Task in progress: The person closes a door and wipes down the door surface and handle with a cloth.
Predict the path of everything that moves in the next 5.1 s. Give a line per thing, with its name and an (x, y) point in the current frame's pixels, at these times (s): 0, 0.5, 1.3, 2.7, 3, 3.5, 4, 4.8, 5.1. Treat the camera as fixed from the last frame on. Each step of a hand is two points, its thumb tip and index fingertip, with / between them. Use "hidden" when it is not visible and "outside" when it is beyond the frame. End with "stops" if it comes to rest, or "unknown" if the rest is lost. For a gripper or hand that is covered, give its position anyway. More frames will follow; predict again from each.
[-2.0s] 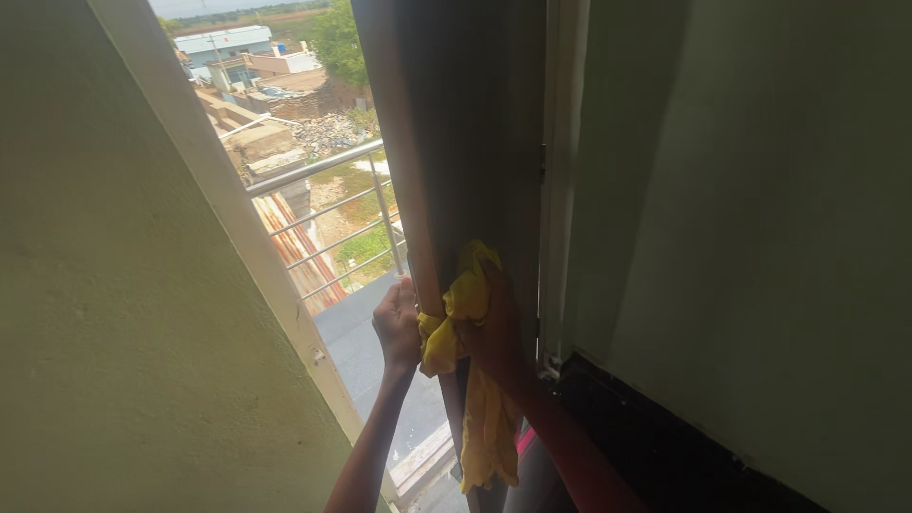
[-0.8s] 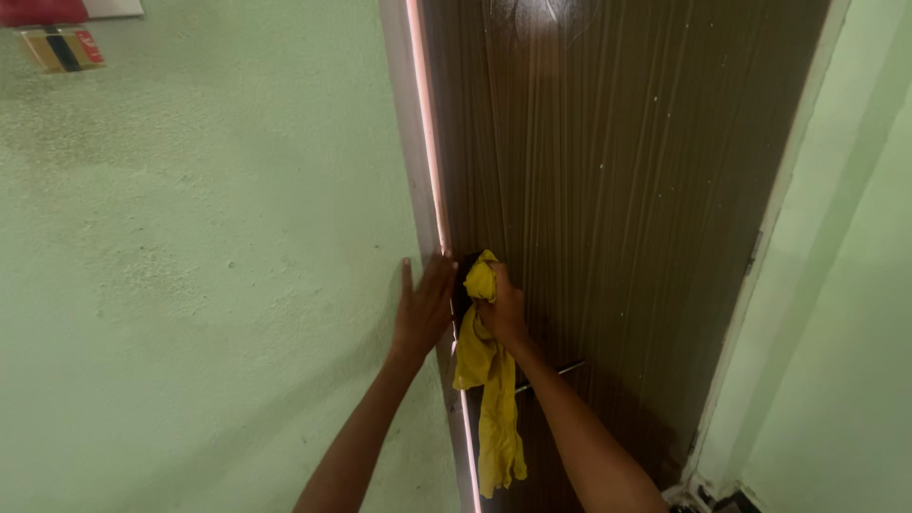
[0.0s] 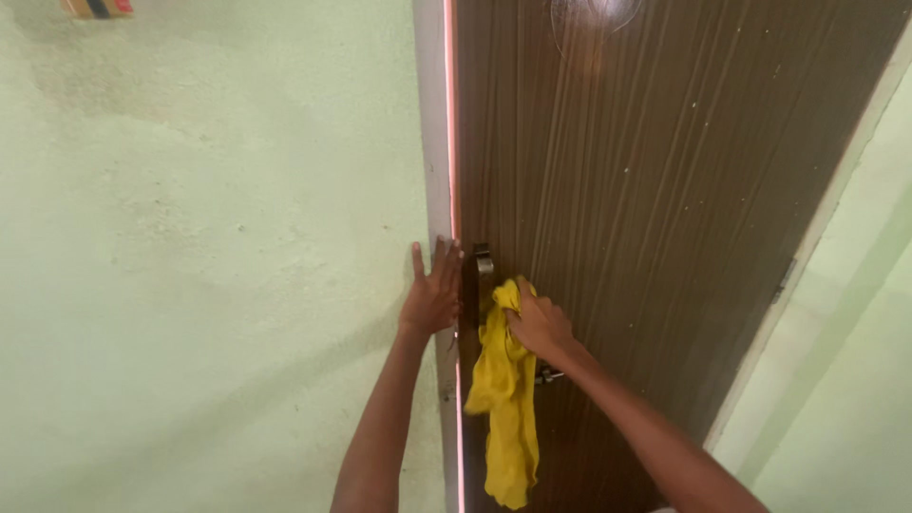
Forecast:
yellow cloth: (506, 385) (527, 183) (508, 127) (515, 118) (502, 166) (512, 208) (510, 219) (570, 256) (513, 282)
left hand: (461, 303)/(459, 252) (457, 295)/(459, 253) (464, 297)/(457, 263) (474, 117)/(497, 95) (471, 168)/(489, 149) (485, 223)/(492, 200) unknown
right hand: (507, 311)/(521, 274) (580, 109)/(609, 76) (475, 198)/(476, 119) (504, 133)/(495, 115) (498, 202)/(494, 172) (506, 239)/(501, 218) (517, 238)/(506, 229) (569, 256)/(590, 235) (509, 285)/(518, 251)

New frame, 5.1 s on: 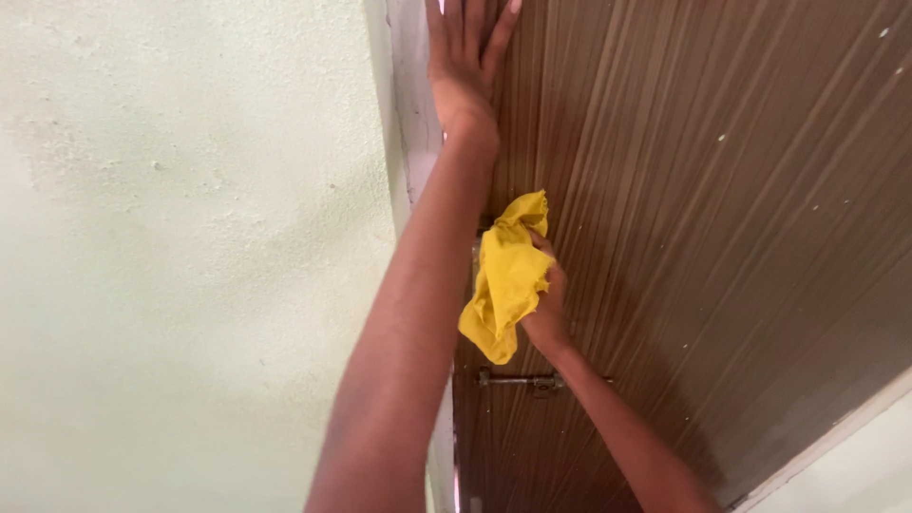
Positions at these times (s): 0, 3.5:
yellow cloth: (506, 275) (764, 206)
right hand: (499, 279)/(523, 234) (760, 202)/(772, 191)

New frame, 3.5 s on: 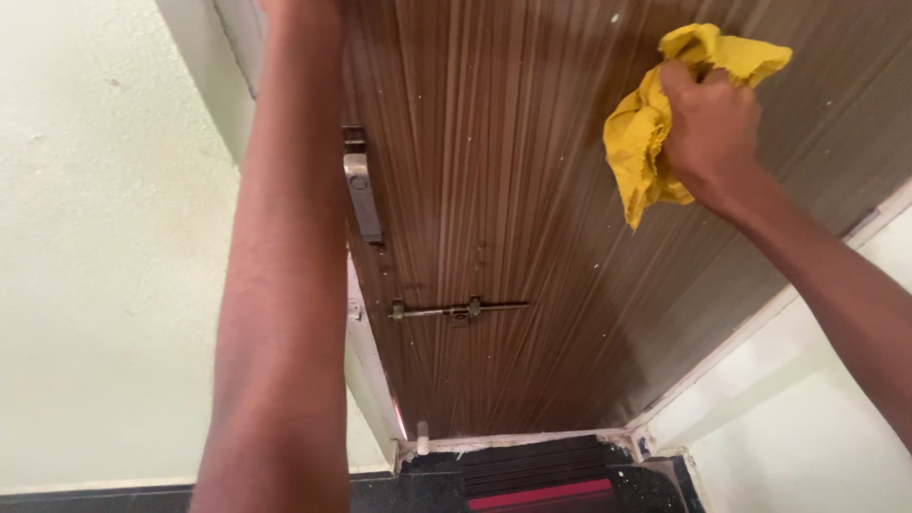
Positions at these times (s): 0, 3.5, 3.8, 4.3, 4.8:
yellow cloth: (663, 107) (653, 30) (857, 32) (842, 32) (673, 24)
right hand: (659, 103)/(670, 89) (698, 13)/outside (824, 54)/outside (793, 63)/outside (648, 63)/outside

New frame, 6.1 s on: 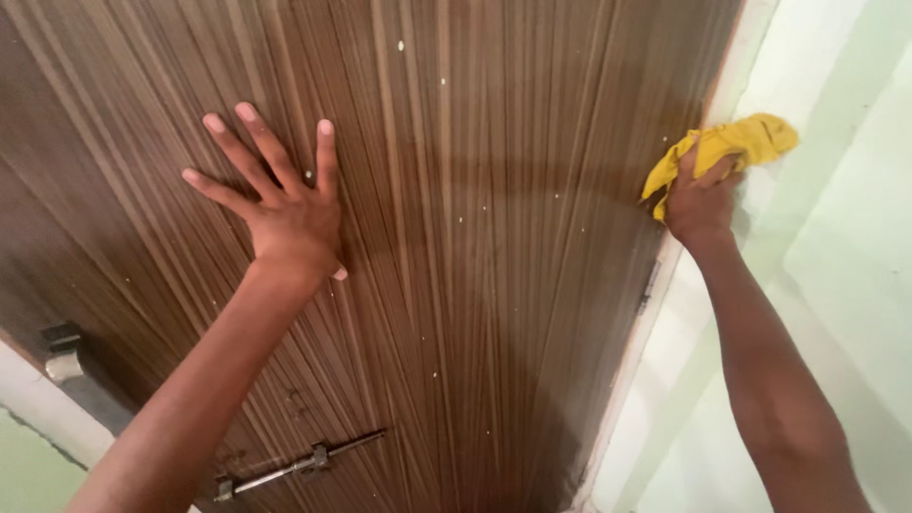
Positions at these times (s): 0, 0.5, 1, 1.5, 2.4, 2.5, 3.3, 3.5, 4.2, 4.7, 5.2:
yellow cloth: (712, 150) (686, 122) (387, 70) (503, 103) (678, 128) (656, 145) (458, 249) (482, 253) (624, 224) (636, 238) (554, 203)
left hand: (347, 272)/(322, 120) (342, 255)/(322, 126) (329, 247)/(322, 137) (330, 246)/(322, 121) (354, 261)/(321, 123) (342, 245)/(317, 116) (342, 256)/(321, 118) (347, 266)/(322, 121) (348, 249)/(309, 133) (333, 249)/(309, 128) (329, 229)/(312, 127)
right hand: (670, 194)/(696, 142) (666, 137)/(710, 89) (367, 141)/(352, 75) (481, 152)/(482, 96) (685, 106)/(723, 108) (662, 126)/(701, 131) (451, 268)/(468, 220) (470, 268)/(488, 223) (609, 214)/(623, 211) (640, 218)/(669, 223) (517, 184)/(543, 174)

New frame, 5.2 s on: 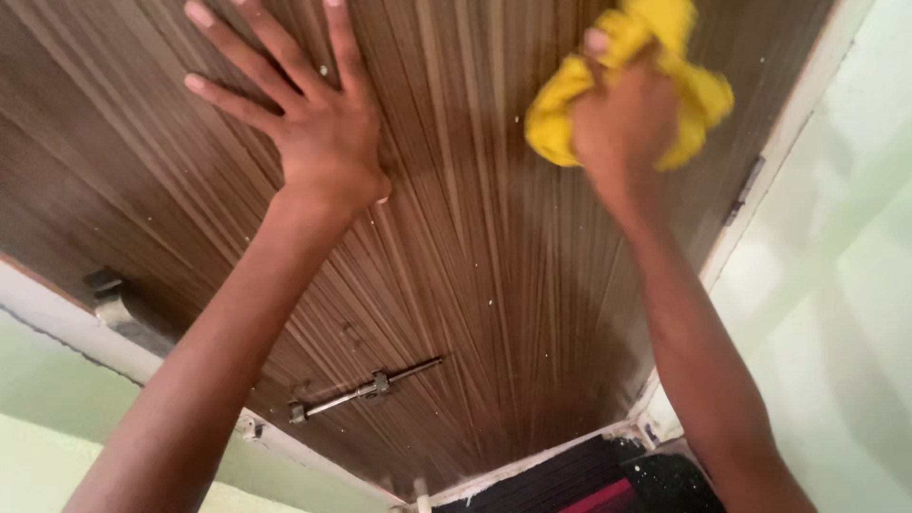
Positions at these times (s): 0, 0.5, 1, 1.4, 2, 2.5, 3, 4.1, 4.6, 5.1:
yellow cloth: (641, 86) (513, 190) (676, 171) (740, 181) (663, 199) (533, 249) (671, 209) (566, 254) (535, 307) (688, 255)
left hand: (361, 144)/outside (381, 175)/(314, 11) (382, 197)/(377, 94) (379, 178)/(414, 146) (436, 295)/(475, 225) (430, 288)/(474, 205) (435, 291)/(475, 211) (426, 286)/(476, 204) (423, 286)/(468, 200) (436, 290)/(467, 201)
right hand: (591, 64)/(627, 46) (491, 212)/(501, 164) (654, 201)/(665, 162) (719, 167)/(742, 154) (659, 181)/(702, 186) (539, 255)/(521, 237) (658, 228)/(646, 202) (544, 243)/(590, 254) (544, 322)/(526, 314) (670, 278)/(711, 229)

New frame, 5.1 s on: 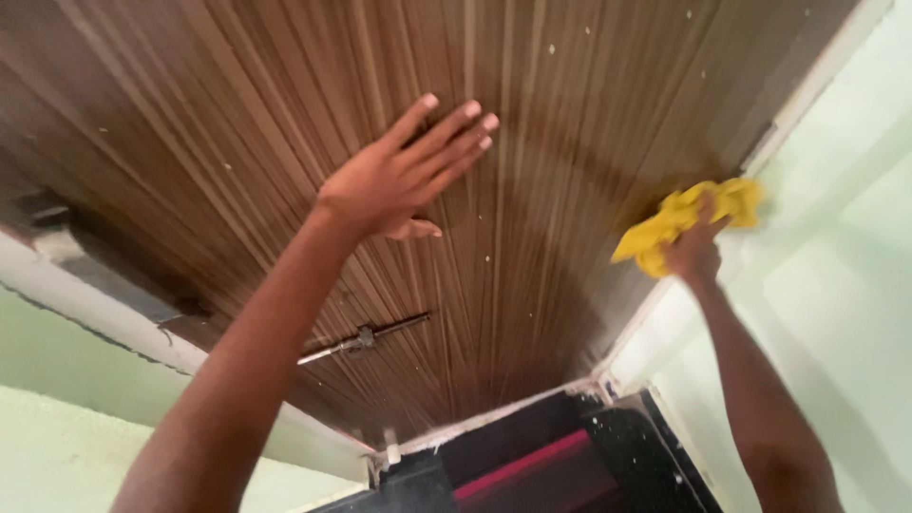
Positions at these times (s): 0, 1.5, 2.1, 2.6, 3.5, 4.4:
yellow cloth: (684, 221) (543, 287) (655, 264) (509, 265) (380, 329) (4, 169)
left hand: (443, 241)/(486, 143) (441, 234)/(491, 139) (429, 238)/(481, 140) (439, 254)/(478, 165) (84, 264)/(146, 275) (144, 263)/(182, 272)
right hand: (663, 243)/(710, 196) (542, 304)/(540, 278) (636, 255)/(680, 243) (469, 279)/(531, 261) (345, 332)/(409, 321) (50, 263)/(23, 209)

